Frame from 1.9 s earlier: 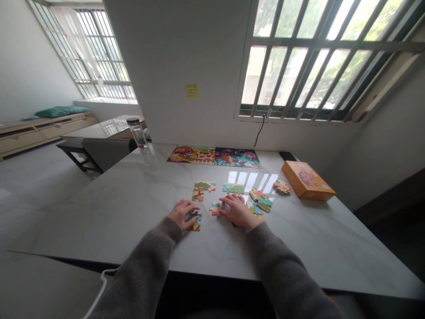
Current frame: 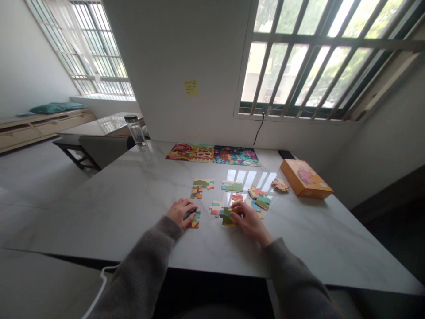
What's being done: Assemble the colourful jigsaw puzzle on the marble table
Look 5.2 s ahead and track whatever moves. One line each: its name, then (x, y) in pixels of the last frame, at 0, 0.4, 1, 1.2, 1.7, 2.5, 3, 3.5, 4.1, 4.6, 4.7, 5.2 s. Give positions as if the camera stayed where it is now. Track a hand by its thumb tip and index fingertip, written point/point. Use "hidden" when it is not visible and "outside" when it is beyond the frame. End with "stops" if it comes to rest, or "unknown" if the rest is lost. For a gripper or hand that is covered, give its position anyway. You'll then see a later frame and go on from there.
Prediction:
green and yellow puzzle piece: (228, 216) (206, 227) (205, 228) (205, 227) (208, 233) (224, 239) stops
blue-grey and orange puzzle piece: (234, 216) (234, 216) (234, 216) (234, 216) (234, 216) (234, 215) (237, 216) (217, 211) (197, 207) (195, 207) stops
left hand: (193, 214)/(196, 210) (193, 229)/(196, 222) (195, 233)/(198, 225) (195, 233)/(197, 226) (195, 232)/(196, 224) (194, 231)/(196, 221) (190, 227)/(192, 215) (195, 230)/(195, 222) (194, 230)/(195, 224) (193, 231)/(195, 224) (194, 231)/(195, 225) (194, 230)/(196, 216)
right hand: (230, 212)/(232, 211) (210, 222)/(211, 220) (203, 237)/(198, 229) (202, 235)/(198, 228) (210, 241)/(206, 232) (239, 222)/(231, 211) (239, 224)/(239, 212) (220, 206)/(219, 201) (196, 206)/(196, 199) (193, 209)/(195, 204) (194, 212)/(194, 208) (201, 213)/(196, 210)

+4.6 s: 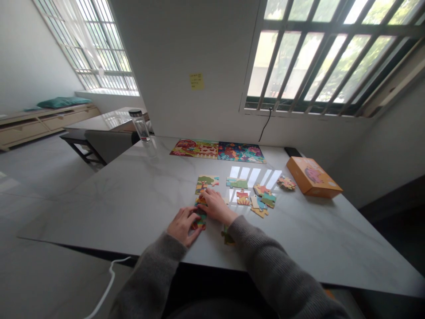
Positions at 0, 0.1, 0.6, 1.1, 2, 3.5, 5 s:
left hand: (199, 226)/(200, 220) (200, 226)/(200, 220) (200, 225)/(202, 211) (200, 223)/(200, 209) (199, 219)/(200, 206) (203, 190)/(203, 181) (202, 191)/(202, 182)
right hand: (199, 205)/(200, 200) (200, 208)/(200, 203) (207, 209)/(202, 205) (205, 205)/(206, 198) (201, 202)/(200, 196) (227, 211)/(229, 202) (255, 199)/(252, 190)

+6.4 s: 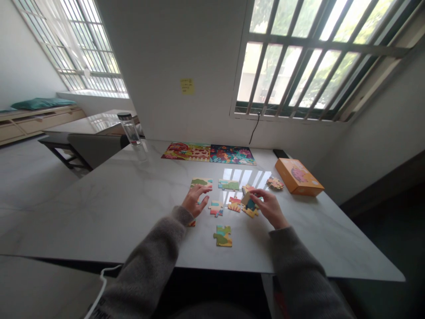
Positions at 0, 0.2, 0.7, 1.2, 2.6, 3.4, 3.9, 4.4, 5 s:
blue and cream puzzle piece: (249, 201) (231, 203) (217, 201) (221, 200) (217, 184) stops
left hand: (207, 197)/(212, 193) (217, 209)/(216, 192) (215, 209)/(218, 192) (217, 205)/(221, 186) (209, 191)/(214, 185) (211, 193)/(215, 185) stops
right hand: (248, 195)/(249, 195) (235, 195)/(236, 198) (223, 197)/(223, 193) (223, 205)/(223, 195) (221, 186)/(221, 184) (224, 188)/(222, 182) stops

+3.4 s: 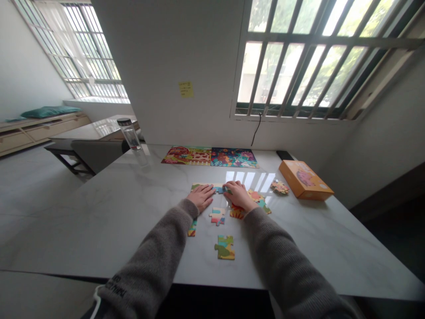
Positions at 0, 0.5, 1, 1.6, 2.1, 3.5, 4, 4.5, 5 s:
right hand: (225, 193)/(223, 187) (228, 193)/(225, 186) (224, 194)/(224, 186) (227, 195)/(225, 187) (229, 196)/(225, 190) (228, 197)/(224, 191) (237, 191)/(233, 186) (226, 197)/(221, 190) (219, 201)/(214, 192)

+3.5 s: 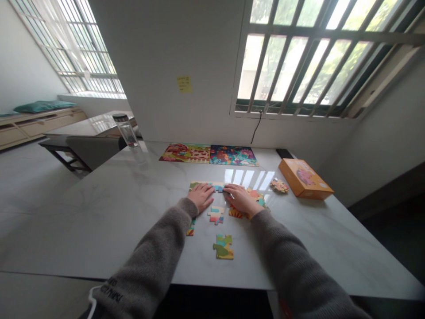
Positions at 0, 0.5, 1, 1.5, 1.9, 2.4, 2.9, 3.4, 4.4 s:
right hand: (227, 196)/(222, 190) (236, 189)/(232, 185) (225, 196)/(219, 189) (218, 200)/(212, 190) (218, 197)/(213, 191) (216, 194)/(213, 185) (211, 192)/(212, 184) (220, 192)/(219, 184) (257, 196)/(257, 187)

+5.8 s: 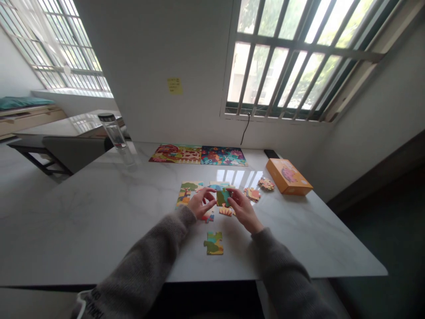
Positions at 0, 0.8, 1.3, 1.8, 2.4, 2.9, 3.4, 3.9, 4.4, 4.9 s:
green and yellow puzzle piece: (214, 243) (214, 243) (221, 241) (230, 227) stops
green and teal puzzle piece: (223, 197) (212, 193) (210, 194) (208, 199) (197, 220) (192, 227) stops
left hand: (216, 201)/(216, 192) (210, 192)/(204, 192) (208, 192)/(202, 192) (208, 197)/(202, 198) (187, 199)/(187, 201) (174, 223)/(183, 224) (174, 233)/(186, 226) (177, 231)/(184, 229) (197, 207)/(203, 203) (201, 196)/(201, 185)
right hand: (227, 198)/(226, 191) (225, 206)/(221, 203) (217, 249)/(212, 239) (210, 207)/(208, 195) (199, 229)/(197, 216) (192, 237)/(192, 224) (192, 236)/(192, 227) (226, 212)/(222, 209) (218, 219)/(216, 214) (219, 221)/(215, 210)

